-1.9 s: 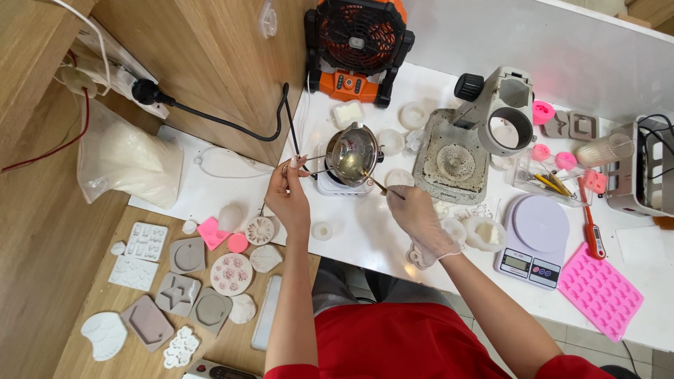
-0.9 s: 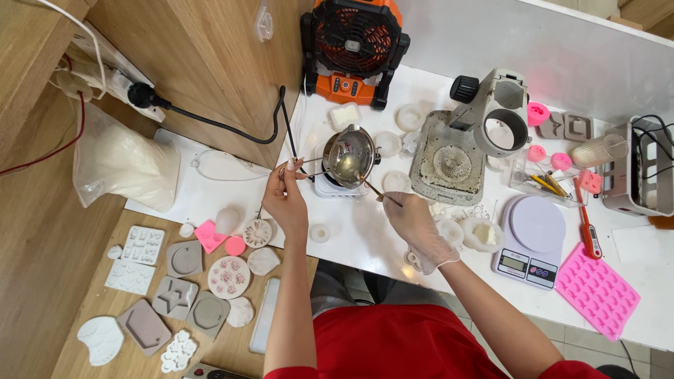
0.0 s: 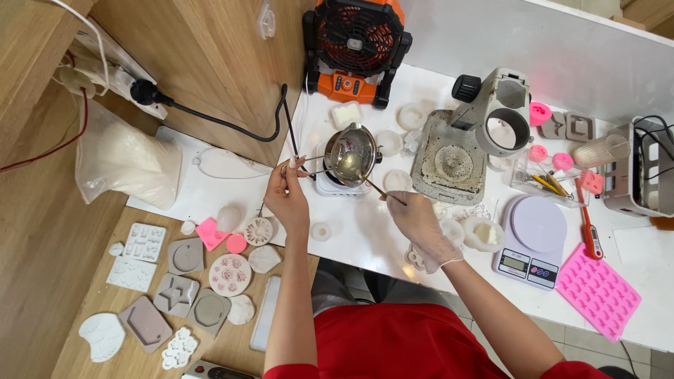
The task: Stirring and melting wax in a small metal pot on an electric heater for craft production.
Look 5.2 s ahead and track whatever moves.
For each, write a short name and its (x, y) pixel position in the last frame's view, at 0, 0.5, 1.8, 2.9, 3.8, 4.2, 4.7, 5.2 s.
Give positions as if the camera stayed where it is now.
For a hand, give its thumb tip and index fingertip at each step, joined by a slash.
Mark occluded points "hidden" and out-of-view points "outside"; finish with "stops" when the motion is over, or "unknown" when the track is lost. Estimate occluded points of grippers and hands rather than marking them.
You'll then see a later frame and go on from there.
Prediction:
thin metal stirring spoon: (379, 188) (377, 189) (378, 180) (382, 166) (376, 154) (376, 160) stops
right hand: (387, 201)/(384, 196) (384, 201)/(381, 195) (385, 193)/(384, 187) (393, 175)/(393, 166) (394, 147)/(383, 152) (392, 154)/(382, 158) (396, 153)/(385, 156) (399, 152)/(389, 155)

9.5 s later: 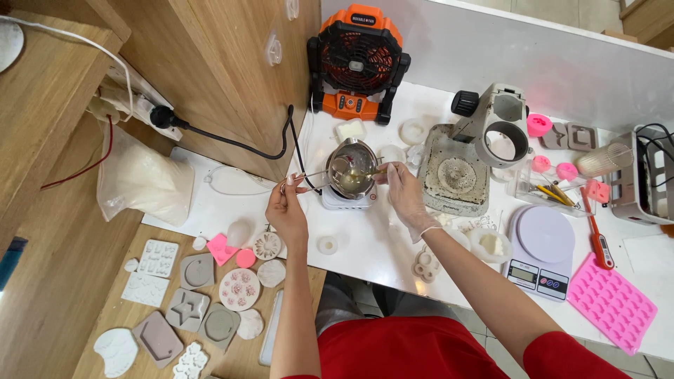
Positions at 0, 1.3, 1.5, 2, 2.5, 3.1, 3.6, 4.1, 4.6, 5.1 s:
right hand: (391, 164)/(378, 169) (400, 163)/(386, 168) (400, 166)/(387, 172) (398, 169)/(387, 175) (396, 172)/(383, 177) (402, 170)/(391, 175) (394, 177)/(384, 181) (401, 172)/(387, 175) (394, 174)/(385, 176) (401, 176)/(391, 177)

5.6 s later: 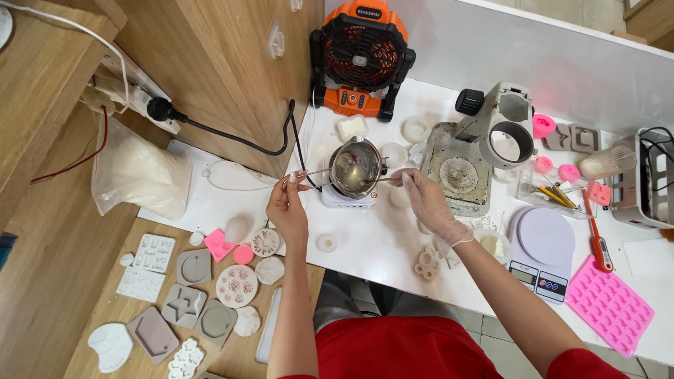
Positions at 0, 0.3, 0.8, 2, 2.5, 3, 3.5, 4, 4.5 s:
thin metal stirring spoon: (383, 179) (386, 168) (377, 174) (375, 164) (378, 170) (378, 165) (383, 167) (382, 169) (383, 174)
right hand: (406, 176)/(393, 176) (401, 169)/(389, 166) (396, 171)/(386, 173) (392, 158)/(380, 162) (394, 163)/(382, 166) (396, 162)/(383, 164) (400, 163)/(387, 167) stops

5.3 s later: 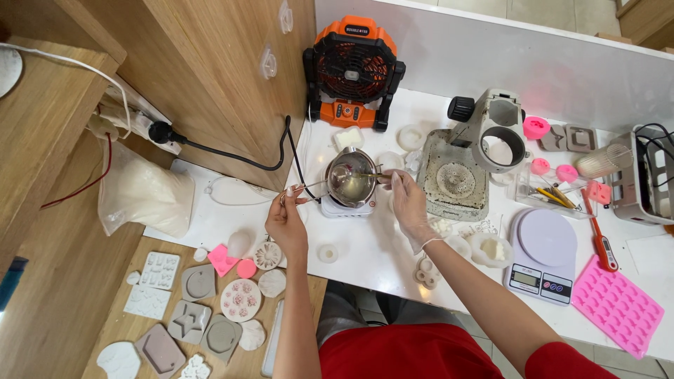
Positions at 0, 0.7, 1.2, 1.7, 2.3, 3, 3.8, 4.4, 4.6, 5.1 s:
thin metal stirring spoon: (373, 176) (376, 173) (374, 186) (371, 193) (371, 191) (377, 194) (375, 195) (371, 198) (371, 191) (364, 201)
left hand: (289, 192)/(293, 187) (286, 186)/(292, 184) (287, 179)/(287, 175) (283, 168)/(288, 166) (283, 159)/(291, 163) (296, 145)/(301, 145) (307, 125)/(316, 128) (312, 118)/(317, 122) stops
right hand: (395, 172)/(382, 172) (389, 172)/(380, 171) (389, 186)/(378, 183) (387, 194)/(375, 192) (387, 191)/(378, 189) (393, 207)/(390, 197) (389, 207)/(385, 198) (380, 208)/(377, 202) (382, 202)/(379, 197) (374, 211)/(370, 205)

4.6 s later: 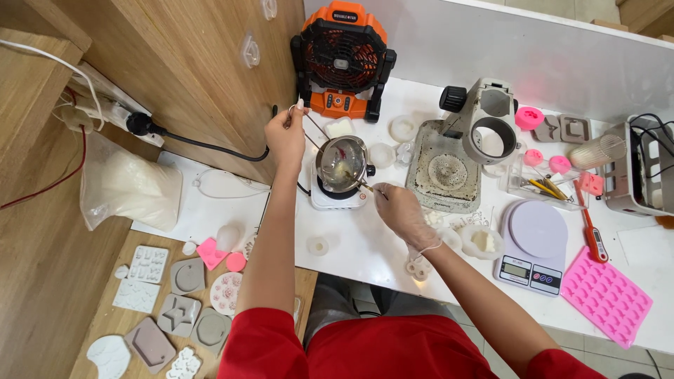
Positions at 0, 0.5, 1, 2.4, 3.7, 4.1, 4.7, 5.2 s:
left hand: (300, 105)/(306, 111) (299, 108)/(307, 114) (301, 107)/(307, 115) (301, 108)/(307, 116) (299, 108)/(306, 117) (300, 110)/(305, 119) stops

